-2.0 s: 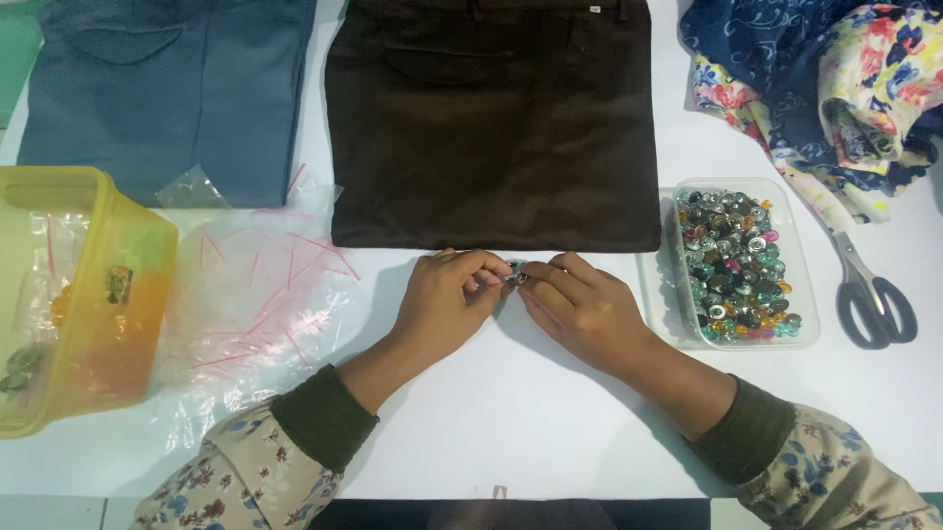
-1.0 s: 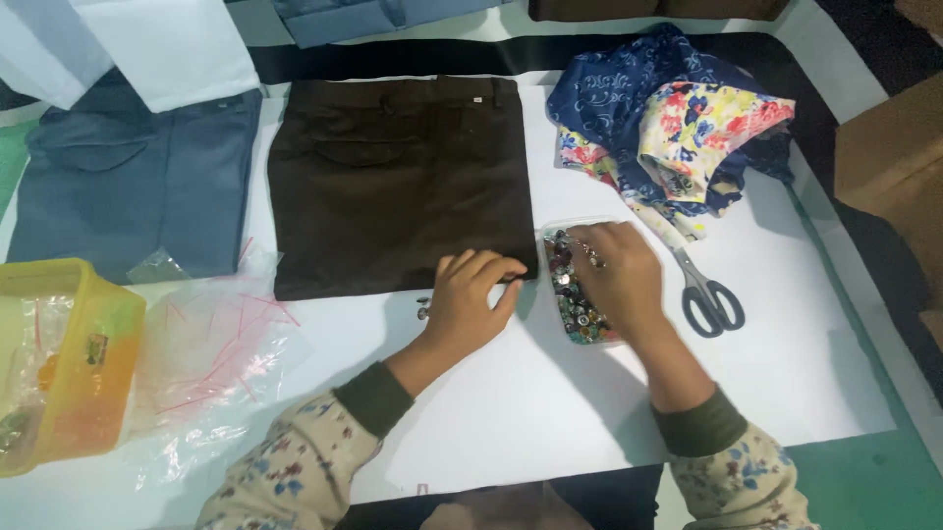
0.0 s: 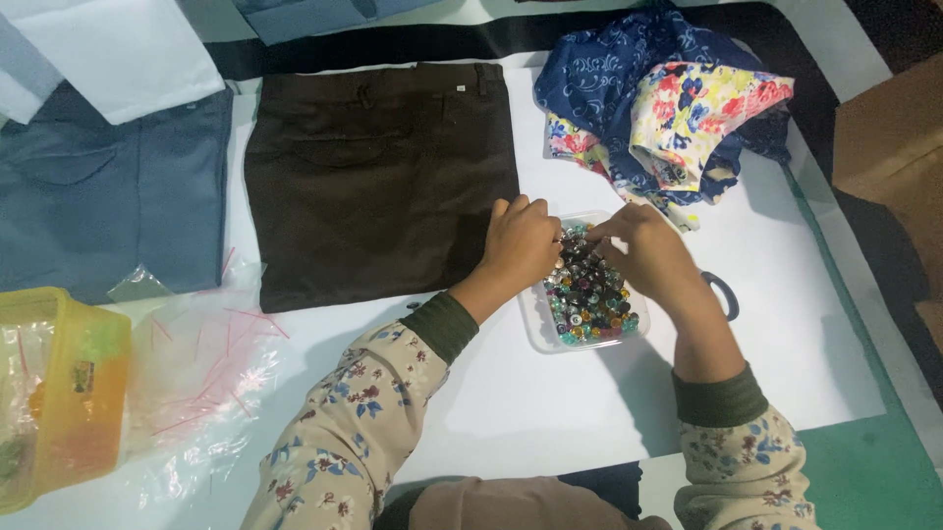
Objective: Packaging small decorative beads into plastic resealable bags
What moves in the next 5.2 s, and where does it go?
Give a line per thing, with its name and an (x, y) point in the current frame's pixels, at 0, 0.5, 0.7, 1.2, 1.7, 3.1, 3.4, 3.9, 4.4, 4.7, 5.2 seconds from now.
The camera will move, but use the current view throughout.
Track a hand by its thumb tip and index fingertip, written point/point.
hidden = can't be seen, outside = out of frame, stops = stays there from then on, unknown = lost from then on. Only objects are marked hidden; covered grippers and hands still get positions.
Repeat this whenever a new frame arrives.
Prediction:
left hand: (556, 247)/(554, 241) (551, 271)/(550, 262) (520, 301)/(520, 293) (394, 350)/(395, 348) (403, 347)/(404, 345) (538, 249)/(536, 249) (539, 246)/(535, 245) (549, 253)/(545, 251) (558, 272)/(557, 265) (556, 278)/(556, 271) (555, 285)/(559, 274)
right hand: (599, 247)/(591, 238) (606, 273)/(604, 262) (609, 262)/(609, 256) (443, 335)/(434, 331) (425, 338)/(421, 339) (613, 241)/(602, 231) (608, 242)/(602, 229) (610, 270)/(603, 258) (567, 287)/(567, 275) (564, 302)/(559, 287) (561, 299)/(561, 290)

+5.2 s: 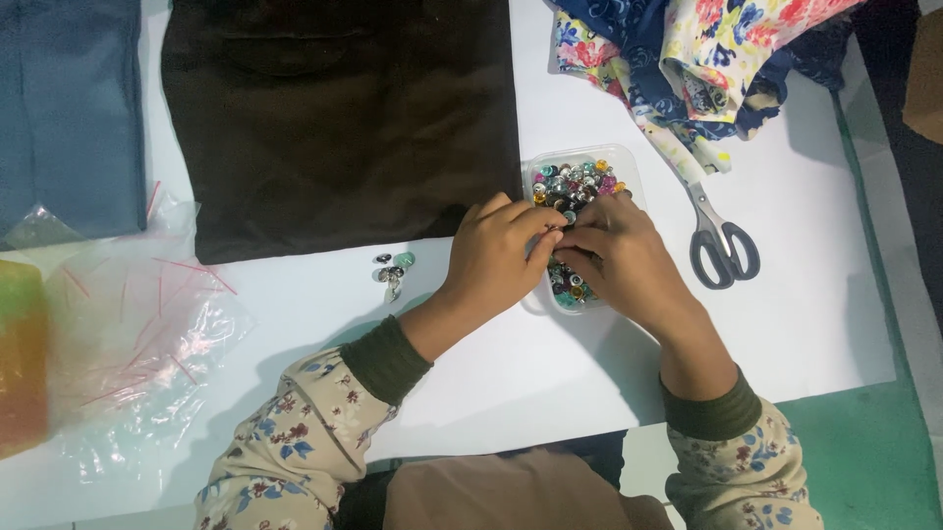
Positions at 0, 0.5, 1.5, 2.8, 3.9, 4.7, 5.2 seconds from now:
left hand: (554, 239)/(559, 226) (552, 239)/(557, 226) (497, 281)/(503, 270) (371, 308)/(369, 291) (373, 311)/(372, 287) (293, 303)/(280, 284) (52, 457)/outside
right hand: (559, 254)/(559, 244) (564, 259)/(555, 246) (541, 307)/(555, 322) (396, 298)/(389, 300) (395, 297)/(381, 290) (339, 305)/(320, 308) (139, 393)/(107, 391)

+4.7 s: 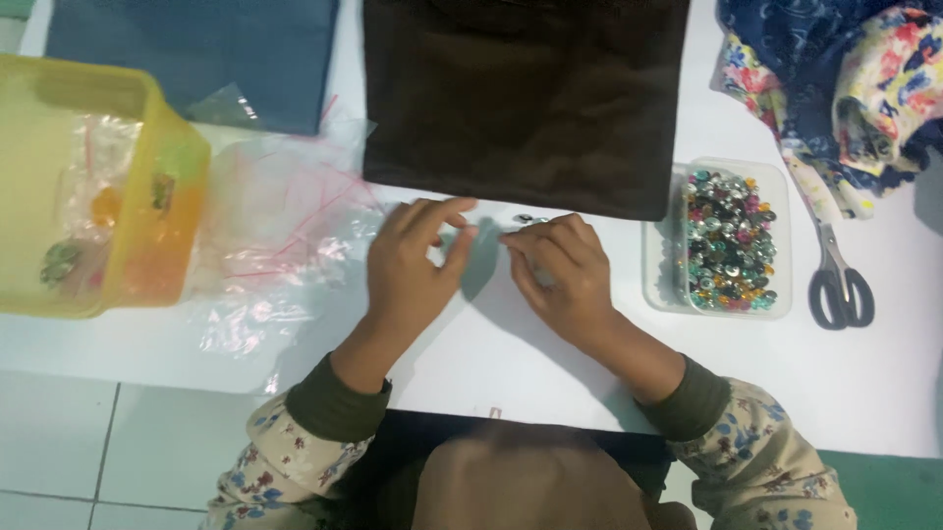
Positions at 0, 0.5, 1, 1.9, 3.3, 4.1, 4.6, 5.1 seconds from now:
small clear resealable bag: hidden hidden (274, 253) (291, 242) (485, 222) (481, 232) (485, 232) (474, 238)
left hand: (468, 232)/(473, 209) (225, 315)/(200, 281) (255, 262)/(254, 230) (264, 267)/(239, 242) (512, 215)/(482, 217) (492, 253)/(513, 200) (496, 256)/(509, 197) (505, 256)/(503, 197)
right hand: (515, 244)/(503, 240) (305, 279)/(283, 268) (288, 242)/(286, 234) (304, 190)/(291, 186) (511, 229)/(502, 214) (506, 233)/(507, 232) (501, 242)/(502, 240) (507, 239)/(498, 240)

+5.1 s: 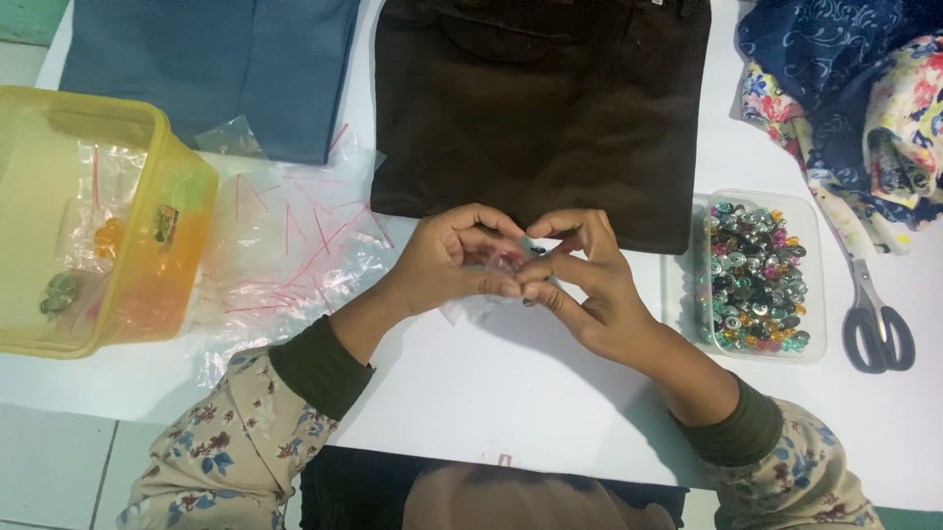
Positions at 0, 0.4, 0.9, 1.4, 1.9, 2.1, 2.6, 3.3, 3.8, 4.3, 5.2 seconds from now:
small clear resealable bag: (489, 280) (483, 244) (490, 249) (494, 253) (495, 256) (512, 277) (499, 256) (507, 265) (499, 259) stops
left hand: (522, 298)/(520, 235) (514, 271)/(499, 209) (520, 278)/(505, 215) (523, 286)/(509, 215) (527, 289)/(514, 217) (537, 309)/(532, 230) (528, 282)/(516, 210) (535, 298)/(527, 220) (525, 282)/(513, 211) stops
right hand: (525, 283)/(515, 283) (527, 299)/(525, 290) (516, 314)/(515, 308) (552, 271)/(558, 259) (562, 310)/(559, 301) (552, 318)/(558, 304) (541, 283)/(534, 277) (555, 281)/(557, 268) (550, 279)/(547, 268) (557, 274)/(553, 265) (557, 274)/(557, 270)

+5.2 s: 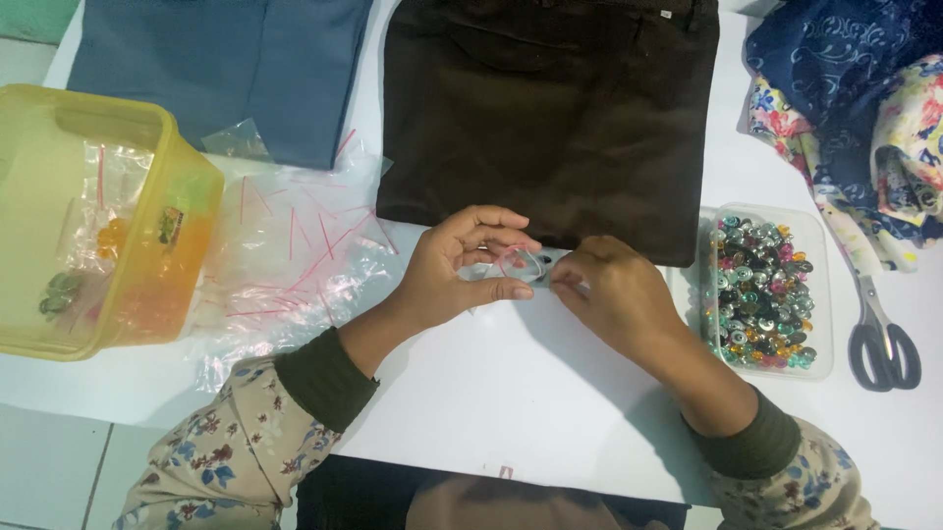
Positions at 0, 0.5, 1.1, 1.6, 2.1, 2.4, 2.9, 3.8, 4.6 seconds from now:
small clear resealable bag: (508, 266) (513, 274) (507, 269) (504, 263) (503, 263) (509, 270) (501, 261) (504, 283) (301, 353)
left hand: (532, 297)/(523, 224) (539, 308)/(534, 232) (533, 297)/(523, 222) (529, 285)/(516, 216) (529, 282)/(515, 215) (536, 293)/(524, 222) (528, 284)/(514, 214) (519, 263)/(523, 246) (367, 347)/(344, 319)
right hand: (560, 284)/(560, 279) (546, 280)/(549, 266) (561, 262)/(567, 255) (555, 264)/(551, 253) (553, 269)/(556, 260) (554, 258)/(557, 247) (551, 245)/(550, 234) (536, 269)/(542, 255) (374, 291)/(379, 284)

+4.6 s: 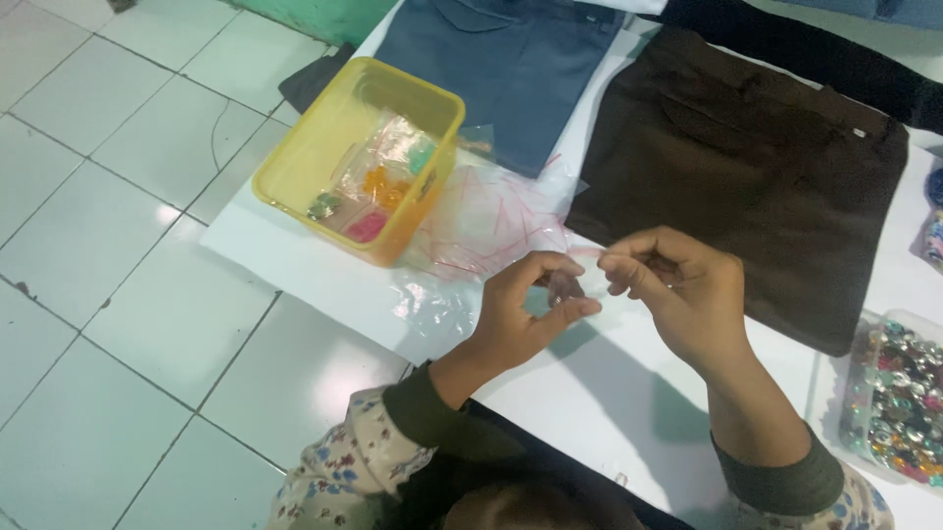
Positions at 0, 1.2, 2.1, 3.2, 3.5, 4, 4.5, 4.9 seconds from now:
small clear resealable bag: (575, 277) (347, 192) (375, 210) hidden hidden hidden hidden hidden
left hand: (595, 298)/(579, 273) (319, 189)/(320, 180) (554, 230)/(555, 234) (887, 383)/(888, 362) (883, 382)/(881, 367) (893, 381)/(892, 369) (898, 377)/(890, 368) (891, 356)/(884, 352)
right hand: (606, 260)/(607, 257) (365, 205)/(359, 207) (613, 287)/(606, 270) (934, 385)/(941, 364) (931, 386)/(936, 369) outside outside (924, 365)/(930, 354)

